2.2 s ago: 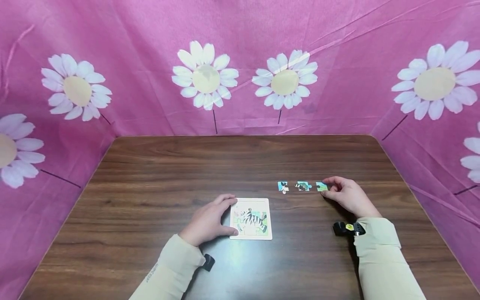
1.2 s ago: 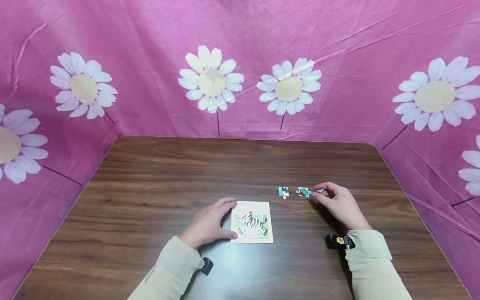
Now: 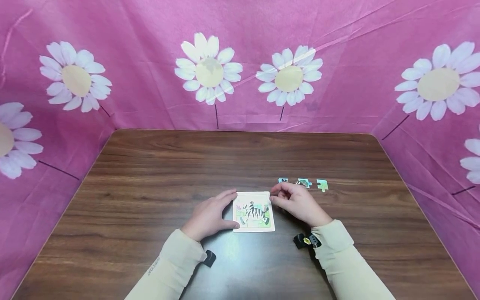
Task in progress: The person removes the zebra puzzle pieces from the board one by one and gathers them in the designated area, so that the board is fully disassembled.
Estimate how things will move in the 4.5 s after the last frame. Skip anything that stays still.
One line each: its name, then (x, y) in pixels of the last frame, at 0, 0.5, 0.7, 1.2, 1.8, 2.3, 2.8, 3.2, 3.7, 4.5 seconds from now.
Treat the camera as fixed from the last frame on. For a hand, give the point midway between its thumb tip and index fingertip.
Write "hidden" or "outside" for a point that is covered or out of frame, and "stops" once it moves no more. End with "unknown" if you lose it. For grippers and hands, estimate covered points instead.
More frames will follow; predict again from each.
right hand: (275, 198) (261, 205) (256, 207) (248, 208) (251, 212) (251, 213) (252, 214) (251, 215) (251, 215) (250, 210)

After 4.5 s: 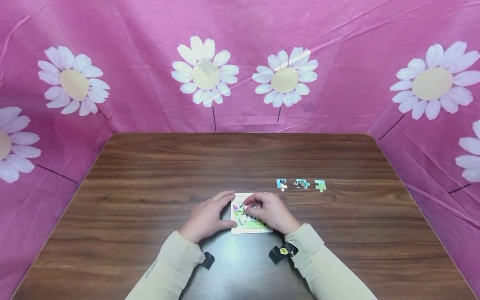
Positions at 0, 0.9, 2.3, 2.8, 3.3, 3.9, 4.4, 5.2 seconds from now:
pink and green puzzle piece: (239, 208) (253, 207) (286, 202) (285, 202) (285, 203) hidden hidden (285, 200)
right hand: (248, 211) (265, 213) (297, 205) (297, 204) (297, 202) (281, 204) (258, 212) (254, 213)

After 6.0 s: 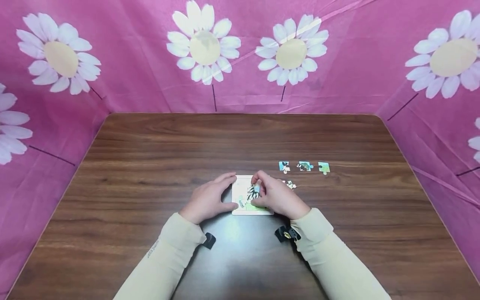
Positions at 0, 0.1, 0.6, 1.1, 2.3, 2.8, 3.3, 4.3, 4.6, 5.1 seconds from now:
zebra-striped puzzle piece: (253, 193) (253, 193) (252, 193) (252, 194) (258, 193) (272, 194) (286, 192) (306, 187) stops
right hand: (256, 196) (257, 196) (254, 194) (257, 192) (266, 194) (281, 196) (294, 194) (315, 187) stops

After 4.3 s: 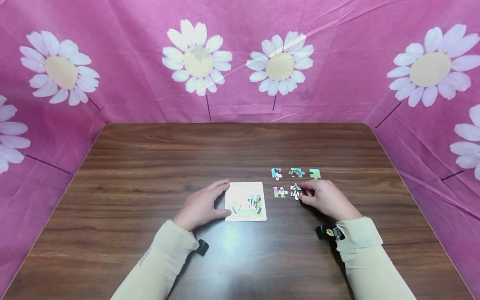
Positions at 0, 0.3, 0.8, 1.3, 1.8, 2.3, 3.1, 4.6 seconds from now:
right hand: (305, 192) (307, 193) (307, 193) (306, 193) (307, 188) (290, 191) (267, 208) (267, 209)

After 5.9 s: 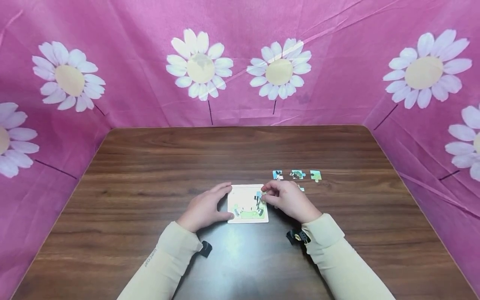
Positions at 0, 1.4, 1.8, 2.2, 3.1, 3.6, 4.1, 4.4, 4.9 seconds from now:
blue and green striped puzzle piece: (259, 197) (264, 201) (265, 202) (264, 202) (295, 191) (312, 189) (316, 191) stops
right hand: (266, 197) (272, 206) (273, 206) (272, 205) (303, 193) (321, 192) (326, 194) stops

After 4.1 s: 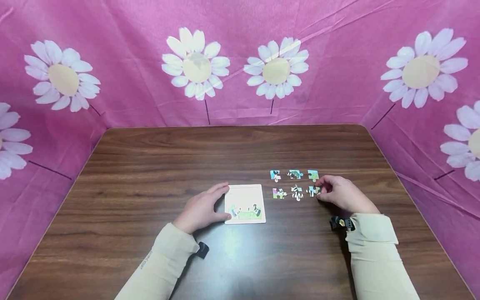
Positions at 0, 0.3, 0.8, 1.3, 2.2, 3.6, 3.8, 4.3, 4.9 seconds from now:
left hand: (234, 204) (234, 203) (234, 204) (234, 208) (235, 207) (234, 209) (235, 210) (232, 214) (233, 217)
right hand: (324, 194) (327, 194) (324, 194) (297, 197) (253, 212) (241, 218) stops

